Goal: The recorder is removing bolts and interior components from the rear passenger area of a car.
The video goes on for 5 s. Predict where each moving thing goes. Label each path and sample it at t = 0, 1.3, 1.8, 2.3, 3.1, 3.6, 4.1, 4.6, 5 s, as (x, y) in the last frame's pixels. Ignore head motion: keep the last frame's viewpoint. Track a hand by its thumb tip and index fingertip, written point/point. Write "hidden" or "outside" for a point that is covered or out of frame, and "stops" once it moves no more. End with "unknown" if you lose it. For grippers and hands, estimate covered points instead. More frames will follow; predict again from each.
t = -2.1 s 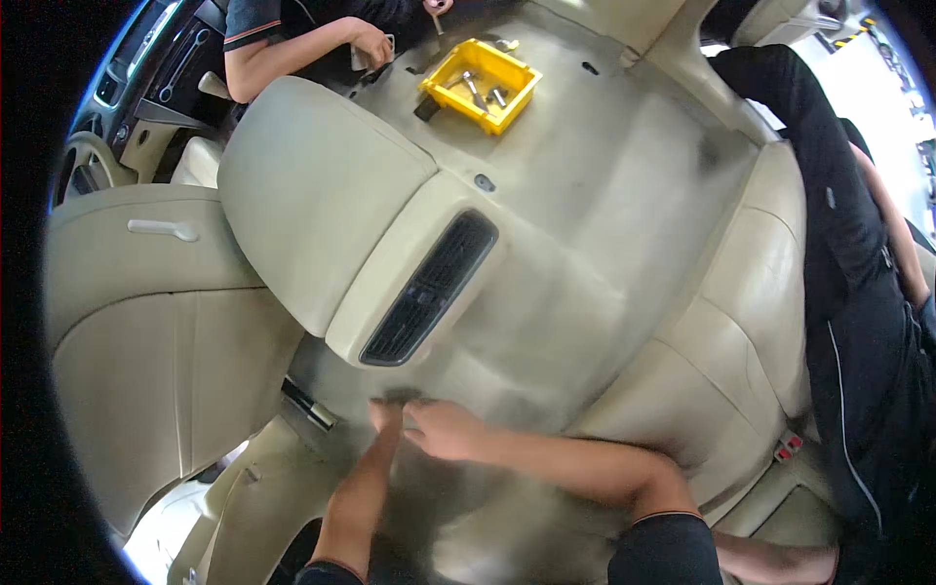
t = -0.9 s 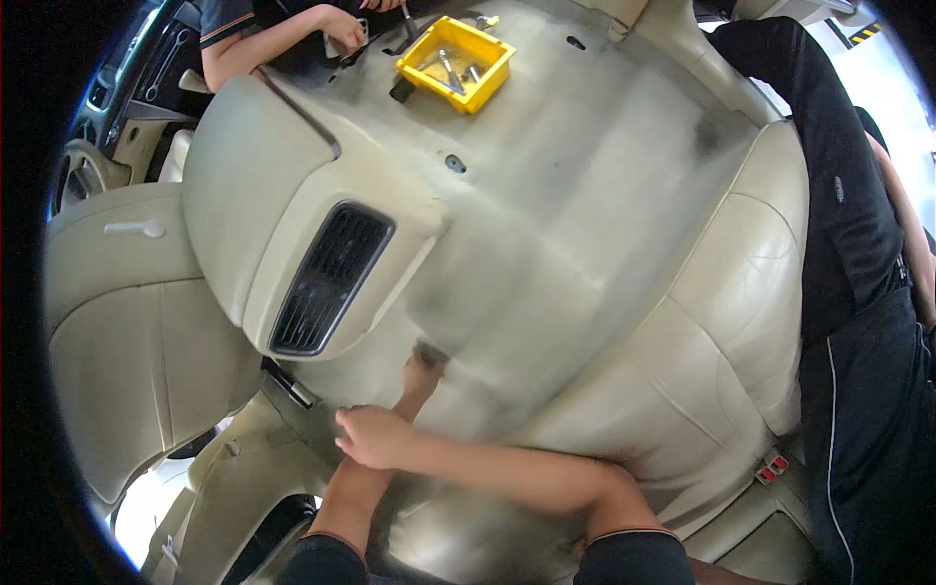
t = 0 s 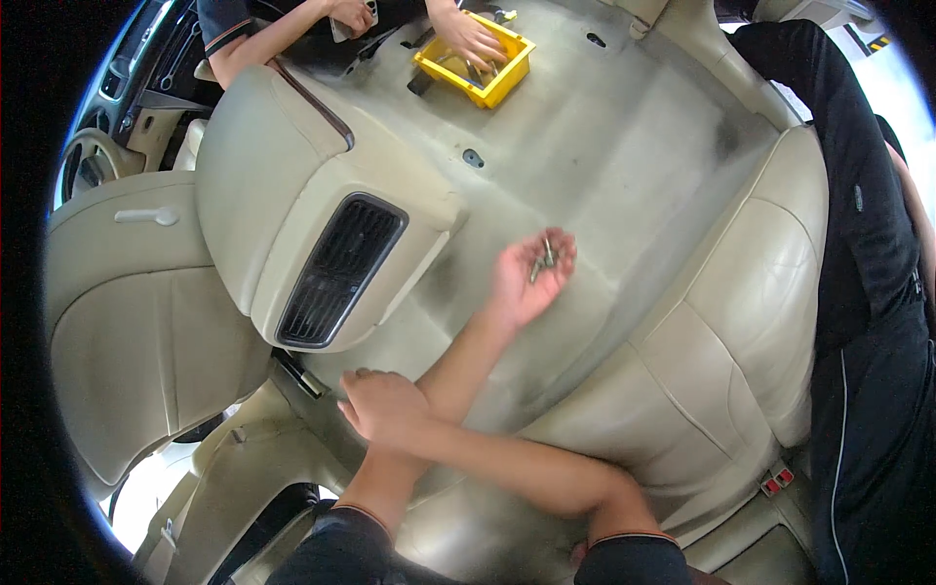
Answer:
pair of metal bolts: (543, 259) (591, 147) (591, 147) (591, 147) hidden hidden hidden hidden hidden
dark seat bolt: hidden hidden (493, 199) (470, 336) (365, 287) (376, 269) stops
dark seat bolt: hidden hidden (494, 207) (463, 344) (401, 359) (401, 359) (401, 359) (406, 358) (411, 358)
left hand: (533, 234)/(561, 231) (485, 218)/(546, 215) (479, 182)/(502, 168) (460, 323)/(480, 315) (383, 286)/(379, 280) (385, 269)/(378, 258) (388, 269)/(379, 257) (428, 339)/(414, 330) (447, 356)/(427, 348)
right hand: (345, 407)/(356, 392) (339, 406)/(349, 397) (335, 390)/(342, 386) (347, 404)/(357, 400) (384, 418)/(392, 403) (381, 422)/(388, 409) (383, 426)/(391, 411) (386, 427)/(393, 412) (386, 424)/(386, 405)

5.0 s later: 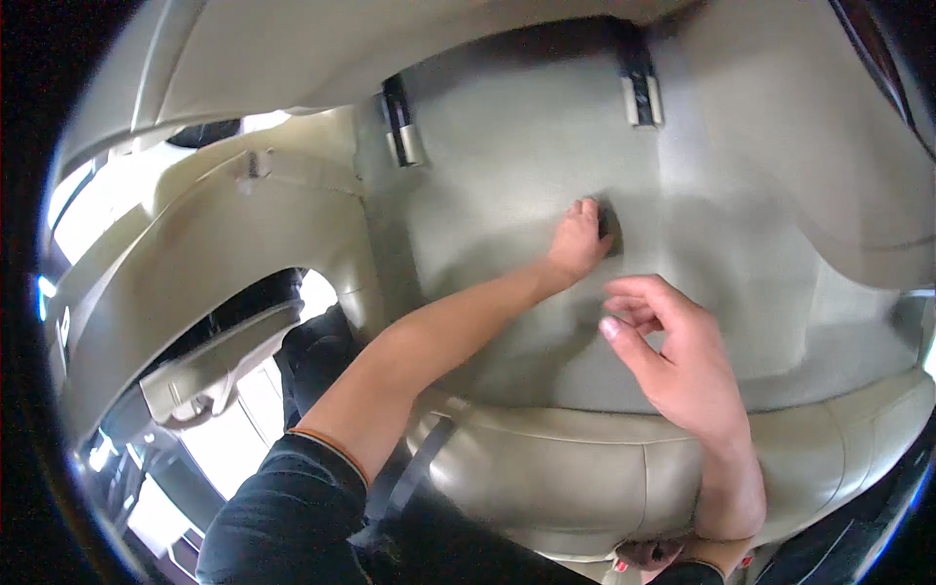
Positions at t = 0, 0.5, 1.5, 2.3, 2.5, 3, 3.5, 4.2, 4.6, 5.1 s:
dark seat bolt: (603, 222) (459, 169) (393, 150) stops
left hand: (603, 238)/(589, 212) (474, 176)/(466, 166) (408, 158)/(406, 145) (411, 159)/(406, 143) (409, 159)/(404, 143) stops
right hand: (611, 326)/(616, 293) (632, 322)/(631, 290) (634, 337)/(632, 301) (632, 342)/(631, 306) (626, 343)/(627, 307) (624, 345)/(625, 308) (620, 348)/(622, 310) (613, 352)/(618, 312) unknown

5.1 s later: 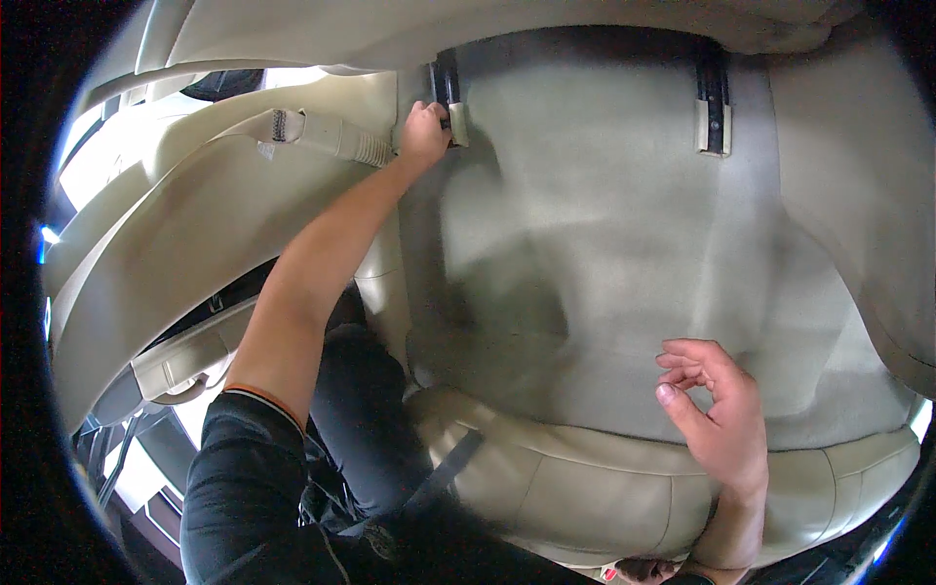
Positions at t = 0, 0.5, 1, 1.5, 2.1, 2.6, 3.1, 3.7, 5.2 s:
left hand: (442, 132)/(442, 118) (445, 131)/(443, 118) (443, 130)/(442, 115) (660, 126)/(661, 104) (665, 118)/(661, 96) (614, 80)/(606, 58) (630, 82)/(616, 62) (616, 69)/(601, 54) (650, 98)/(641, 68)
right hand: (665, 391)/(673, 348) (666, 392)/(674, 349) (664, 395)/(673, 352) (647, 391)/(661, 351) (613, 381)/(633, 346) (602, 368)/(611, 350) (608, 358)/(605, 348) (583, 355)/(596, 330) (593, 349)/(587, 341)

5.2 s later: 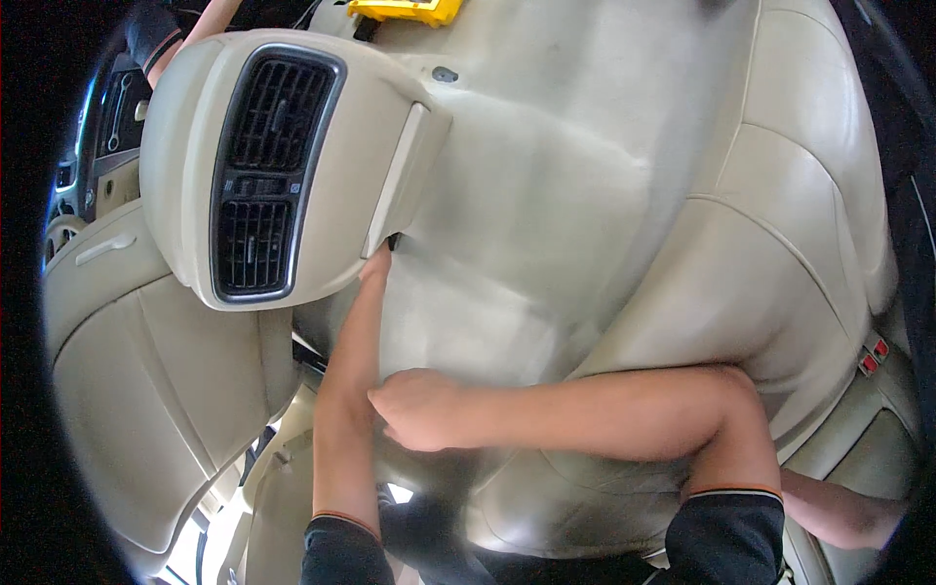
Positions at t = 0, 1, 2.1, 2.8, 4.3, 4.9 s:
left hand: (380, 238)/(360, 232) (450, 451)/(446, 437) (499, 451)/(479, 446) (413, 567)/(401, 560) outside outside
right hand: (401, 423)/(401, 421) (404, 418)/(402, 393) (451, 349)/(453, 324) (469, 427)/(490, 402) (437, 576)/(445, 572) outside

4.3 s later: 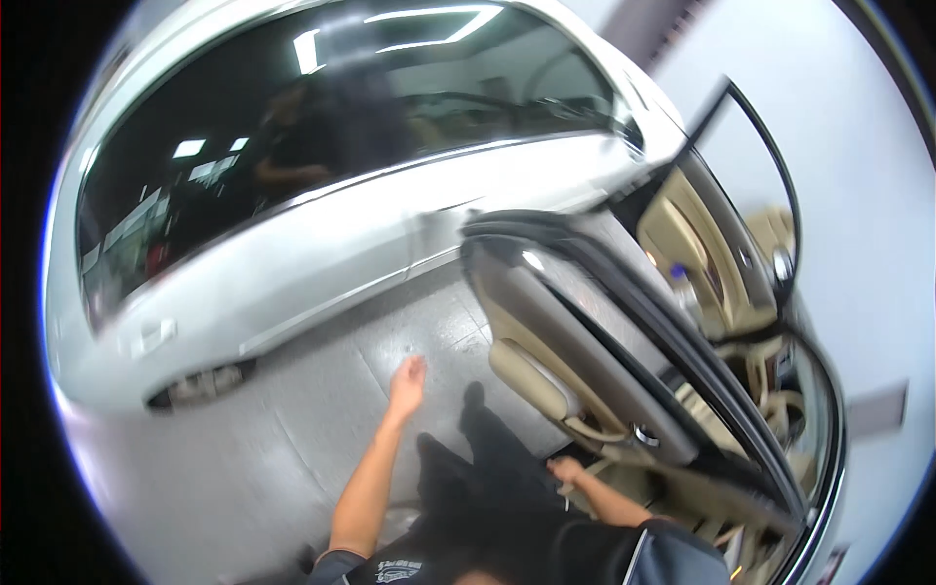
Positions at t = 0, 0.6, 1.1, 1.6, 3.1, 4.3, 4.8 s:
black rear car door with beige trim: (614, 373) (633, 394) (599, 458) (568, 574) (724, 478) hidden hidden
left hand: (418, 372)/(420, 363) (505, 244)/(509, 241) (462, 393)/(477, 388) (436, 421)/(453, 421) (614, 297)/(612, 305) (677, 410)/(678, 409) (693, 393)/(691, 393)
right hand: (552, 468)/(554, 479) (550, 284)/(542, 272) (491, 507)/(452, 449) outside (715, 400)/(713, 402) (703, 425)/(697, 433) (703, 422)/(699, 431)

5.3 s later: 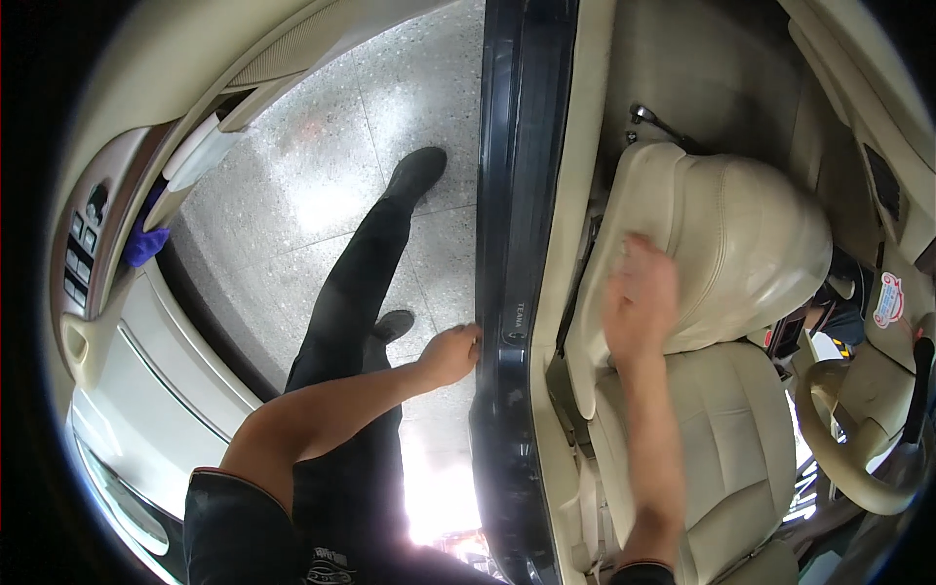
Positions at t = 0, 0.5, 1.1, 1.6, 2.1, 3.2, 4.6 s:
ratchet wrench: (661, 124) (661, 124) (661, 124) (661, 124) (661, 124) (661, 124) (676, 111)
dark seat bolt: (630, 137) (630, 137) (631, 137) (632, 139) (618, 158) hidden hidden
small metal socket: hidden hidden hidden hidden hidden (545, 256) (517, 292)
left hand: (484, 344)/(486, 333) (492, 342)/(491, 335) (513, 337)/(507, 335) (524, 344)/(521, 342) (524, 344)/(521, 343) (539, 262)/(559, 266) (514, 247)/(536, 274)
right hand: (625, 269)/(642, 245) (590, 252)/(605, 238) (630, 142)/(635, 141) (627, 140)/(636, 135) (620, 149)/(623, 142) (551, 252)/(550, 252) (655, 102)/(655, 104)

